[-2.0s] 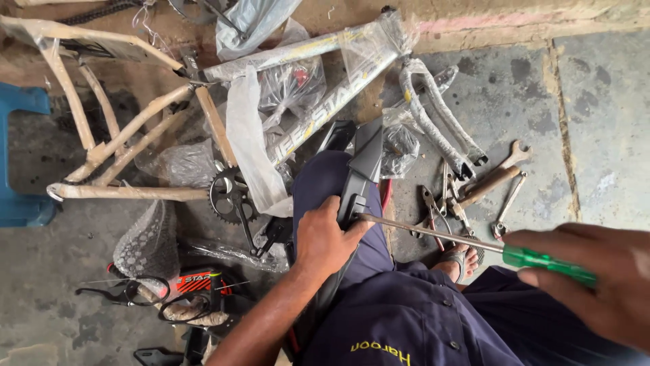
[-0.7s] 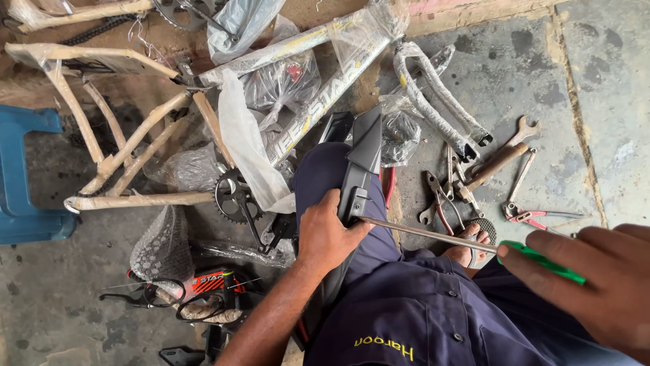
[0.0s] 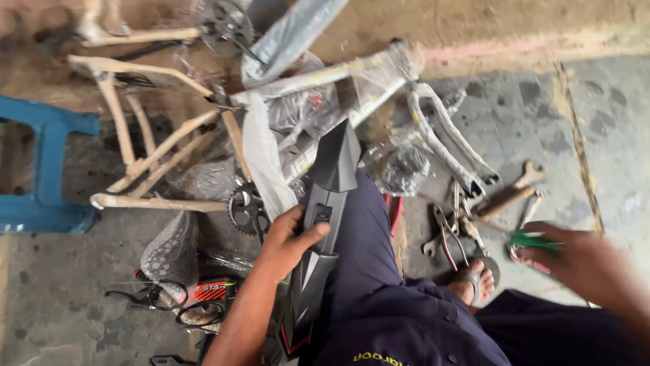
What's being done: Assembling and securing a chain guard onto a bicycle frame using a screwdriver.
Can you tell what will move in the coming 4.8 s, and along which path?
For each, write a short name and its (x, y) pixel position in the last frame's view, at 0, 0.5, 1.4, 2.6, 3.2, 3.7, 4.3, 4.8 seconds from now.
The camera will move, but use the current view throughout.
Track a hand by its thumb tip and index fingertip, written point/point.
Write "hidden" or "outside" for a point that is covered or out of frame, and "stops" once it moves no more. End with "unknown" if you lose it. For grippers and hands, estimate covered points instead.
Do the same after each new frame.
green-handled screwdriver: (513, 237) (392, 242) stops
black pointed mudguard with red accents: (320, 234) (249, 261) (271, 251) stops
white plastic sleeve: (264, 158) (264, 158) (255, 146) (404, 164) (429, 168) (504, 194) (566, 178) (649, 180)
small red reflector: hidden hidden hidden hidden (446, 176) (488, 177) hidden hidden
left hand: (330, 232)/(324, 222) (233, 225)/(241, 219) (283, 178)/(281, 168) (449, 225)/(450, 202) (497, 178)/(519, 166) (550, 166)/(574, 152) (594, 181)/(606, 140) outside
right hand: (513, 246)/(515, 226) (428, 252)/(419, 229) (427, 244)/(428, 226) (485, 187)/(481, 176) (527, 207)/(543, 169) (593, 198)/(596, 189) (615, 186)/(623, 177) (463, 211)/(479, 175)

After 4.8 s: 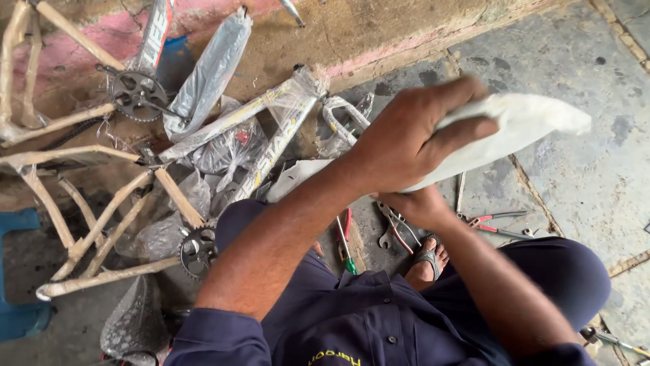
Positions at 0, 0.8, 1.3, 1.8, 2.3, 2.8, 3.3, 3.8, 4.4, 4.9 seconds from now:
white plastic sleeve: (482, 137) (357, 172) (136, 154) (171, 199) stops
black blunt-ended mudguard: (268, 182) (268, 182) (268, 182) (250, 193) (219, 199) (204, 228) (302, 224) (333, 265) (324, 276) (320, 290)
small red reflector: hidden (300, 207) (300, 207) (303, 212) (307, 218) (311, 223) (374, 179) (357, 207) (353, 221) (354, 238)
left hand: (488, 133)/(476, 123) (351, 163)/(312, 93) (159, 166)/(142, 154) (292, 196)/(287, 190) (211, 222)/(218, 208) (183, 257)/(173, 242) (313, 220)/(306, 216) (350, 245)/(337, 213) (352, 242)/(337, 217) (336, 245)/(333, 241)
right hand: (379, 205)/(383, 169) (384, 164)/(380, 153) (360, 206)/(361, 201) (357, 246)/(360, 235) (308, 228)/(296, 213) (316, 234)/(308, 231) (380, 185)/(374, 182) (372, 203)/(372, 197) (361, 230)/(369, 222) (366, 252)/(366, 211)

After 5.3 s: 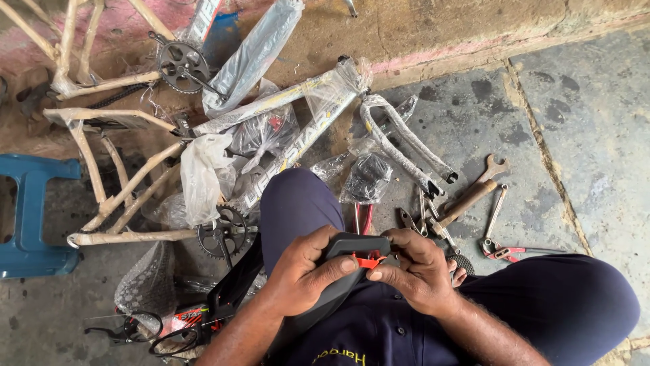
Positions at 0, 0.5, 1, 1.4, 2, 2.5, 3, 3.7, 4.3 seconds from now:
black blunt-ended mudguard: (327, 295) (346, 291) (343, 300) (343, 291) (306, 297) (302, 294) (299, 294) (304, 278) (304, 260)
small red reflector: (368, 261) (361, 298) (350, 305) (352, 292) (331, 257) (328, 246) (324, 244) (334, 226) (325, 204)
red-handled combination pliers: (407, 221) (407, 221) (407, 221) (407, 221) (407, 221) (407, 221) (407, 221) (413, 233) (419, 245)
left hand: (354, 263)/(350, 258) (360, 316)/(350, 293) (366, 328)/(354, 307) (364, 312)/(355, 298) (331, 261)/(333, 255) (339, 253)/(337, 242) (342, 252)/(332, 239) (328, 236)/(333, 220) (335, 223)/(329, 206)
right hand: (376, 274)/(377, 243) (381, 306)/(376, 271) (387, 321)/(373, 279) (379, 308)/(380, 277) (348, 271)/(354, 255) (352, 258)/(349, 242) (350, 255)/(348, 246) (356, 240)/(359, 217) (397, 204)/(406, 195)

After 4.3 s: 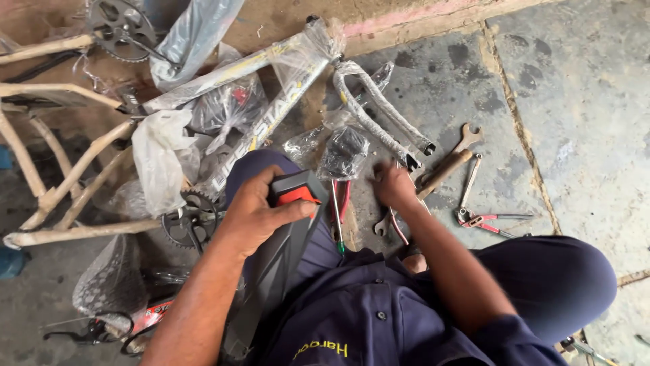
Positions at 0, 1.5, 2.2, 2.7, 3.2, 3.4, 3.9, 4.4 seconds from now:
black blunt-ended mudguard: (276, 264) hidden (285, 242) (284, 245) (279, 248) (282, 247) (283, 249) (281, 239)
small red reflector: (297, 196) (313, 183) (312, 185) (302, 175) (304, 195) (305, 191) (314, 190) (302, 175)
red-handled combination pliers: (394, 216) (373, 180) (356, 188) (359, 194) (407, 159) (355, 196) (356, 190) (365, 188)
left hand: (309, 208)/(301, 188) (316, 187)/(321, 167) (313, 169)/(310, 160) (313, 173)/(306, 160) (303, 182)/(300, 174) (303, 178)/(302, 174) (317, 173)/(310, 170) (309, 175)/(295, 160)
right hand: (372, 177)/(380, 167) (415, 205)/(413, 198) (384, 217)/(378, 187) (384, 223)/(385, 204) (370, 228)/(367, 220) (377, 223)/(372, 200) (389, 212)/(380, 185) (389, 202)/(382, 187)

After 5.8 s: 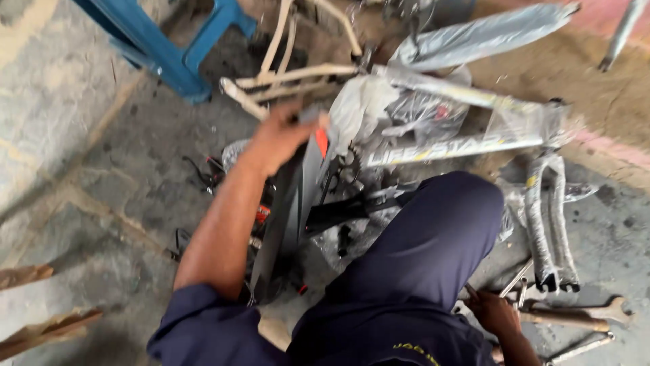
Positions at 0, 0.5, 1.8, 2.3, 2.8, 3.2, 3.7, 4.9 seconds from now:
black blunt-ended mudguard: (289, 208) (382, 232) stops
long translucent plastic bag: (482, 36) (482, 36) (477, 34) (475, 88) (559, 3) (639, 225) (544, 263) (570, 286)
black mudguard with metal bracket: (482, 36) (482, 36) (477, 34) (476, 87) outside (648, 220) (546, 264) hidden
left hand: (322, 128)/(311, 108) (395, 186)/(389, 161) (449, 70)/(446, 32) (427, 76)/(435, 43) (541, 122)/(552, 103) (518, 238)/(561, 218) (588, 254)/(590, 240) (579, 311)/(583, 296)

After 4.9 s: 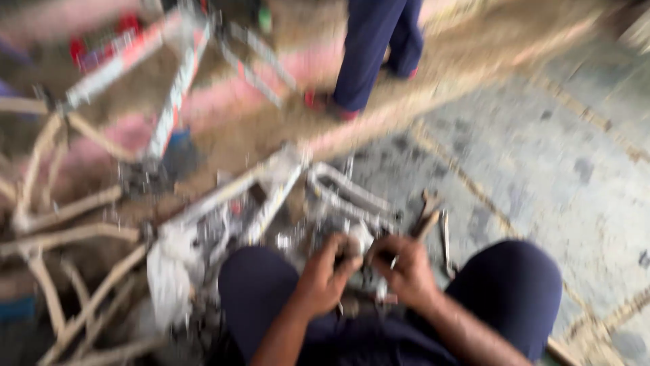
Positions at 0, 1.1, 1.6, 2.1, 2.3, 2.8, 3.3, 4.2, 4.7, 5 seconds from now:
long translucent plastic bag: (361, 244) (362, 278) (356, 273) (369, 278) (377, 290) (326, 278) stops
black mudguard with metal bracket: hidden (356, 287) (353, 278) (356, 258) (344, 260) (133, 245) (300, 235) (298, 236) (293, 249) (289, 240)
left hand: (357, 262)/(353, 250) (351, 272)/(346, 253) (330, 254)/(334, 260) (339, 259)/(331, 247) (331, 259)/(309, 219) (142, 235)/(61, 210) (251, 240)/(271, 225) (214, 268)/(204, 250) (272, 260)/(263, 249) (258, 254)/(250, 245)
right hand: (369, 268)/(369, 262) (361, 262)/(362, 255) (367, 268)/(363, 256) (375, 276)/(365, 255) (380, 256)/(379, 236) (340, 278)/(342, 218) (341, 261)/(346, 219) (395, 217)/(394, 207) (337, 267)/(352, 219) (347, 267)/(358, 223)

